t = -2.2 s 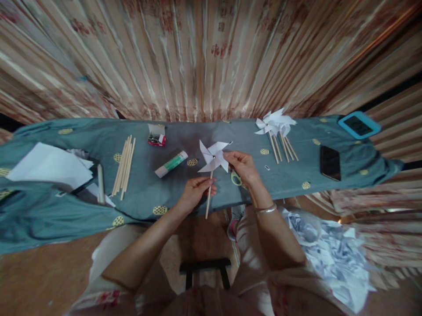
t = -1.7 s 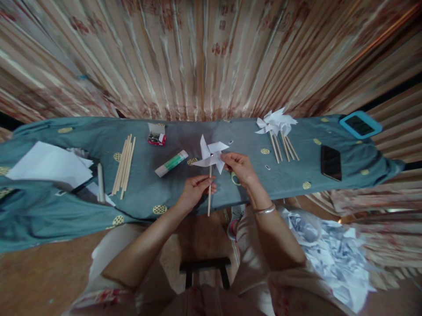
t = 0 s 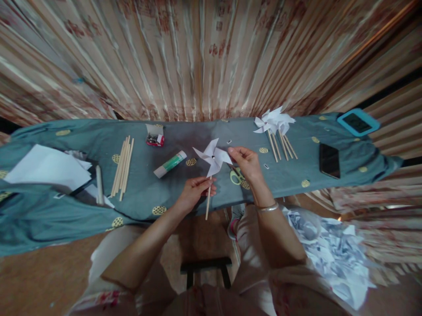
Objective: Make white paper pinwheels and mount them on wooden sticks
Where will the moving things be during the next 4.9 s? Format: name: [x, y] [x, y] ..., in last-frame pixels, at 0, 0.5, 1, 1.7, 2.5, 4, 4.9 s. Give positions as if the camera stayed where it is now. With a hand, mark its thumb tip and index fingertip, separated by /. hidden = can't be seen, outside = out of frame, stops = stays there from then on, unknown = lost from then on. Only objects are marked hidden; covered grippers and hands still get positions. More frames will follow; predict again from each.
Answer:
white paper pinwheel on a wooden stick: [213, 158] [211, 157] [208, 155] [206, 154] [206, 154] [210, 156] [213, 158]
right hand: [228, 149]/[228, 155] [222, 154]/[224, 159] [218, 155]/[221, 162] [212, 159]/[218, 166] [210, 162]/[215, 170] [225, 151]/[227, 159] [217, 159]/[219, 162]

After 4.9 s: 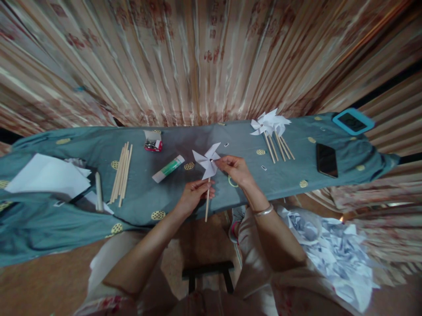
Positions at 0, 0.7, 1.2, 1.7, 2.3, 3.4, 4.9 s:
white paper pinwheel on a wooden stick: [210, 162] [204, 155] [190, 146] [192, 144] [249, 125] [258, 127] [256, 130]
left hand: [216, 183]/[215, 184] [211, 177]/[211, 178] [199, 169]/[201, 169] [195, 170]/[196, 165] [197, 173]/[198, 168] [200, 173]/[200, 169] unknown
right hand: [213, 162]/[217, 165] [208, 168]/[213, 175] [193, 189]/[198, 191] [194, 188]/[202, 194] [248, 159]/[251, 163] [257, 152]/[265, 155] [196, 173]/[197, 163]

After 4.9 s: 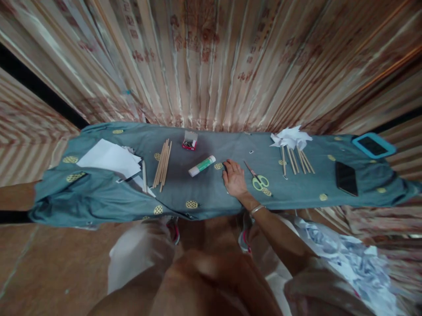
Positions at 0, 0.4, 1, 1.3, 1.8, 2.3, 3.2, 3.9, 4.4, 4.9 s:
white paper square: [106, 156] [106, 156] [106, 156] [106, 156] [110, 157] [110, 158] [232, 180] [226, 186] [222, 185] [220, 184]
left hand: outside [251, 259]/[248, 263] [143, 169]/[139, 161] [136, 174]/[133, 166] [126, 170]/[123, 170] [125, 169]/[119, 173] [219, 172]/[211, 172] [217, 174]/[215, 174] [220, 178]/[218, 171] [217, 176]/[218, 171]
right hand: [224, 172]/[224, 164] [224, 172]/[224, 163] [224, 172]/[223, 164] [224, 172]/[224, 164] [224, 173]/[224, 164] [224, 172]/[223, 164] [233, 169]/[227, 162] [235, 193]/[231, 180] [229, 187]/[227, 188] [224, 182]/[225, 182]

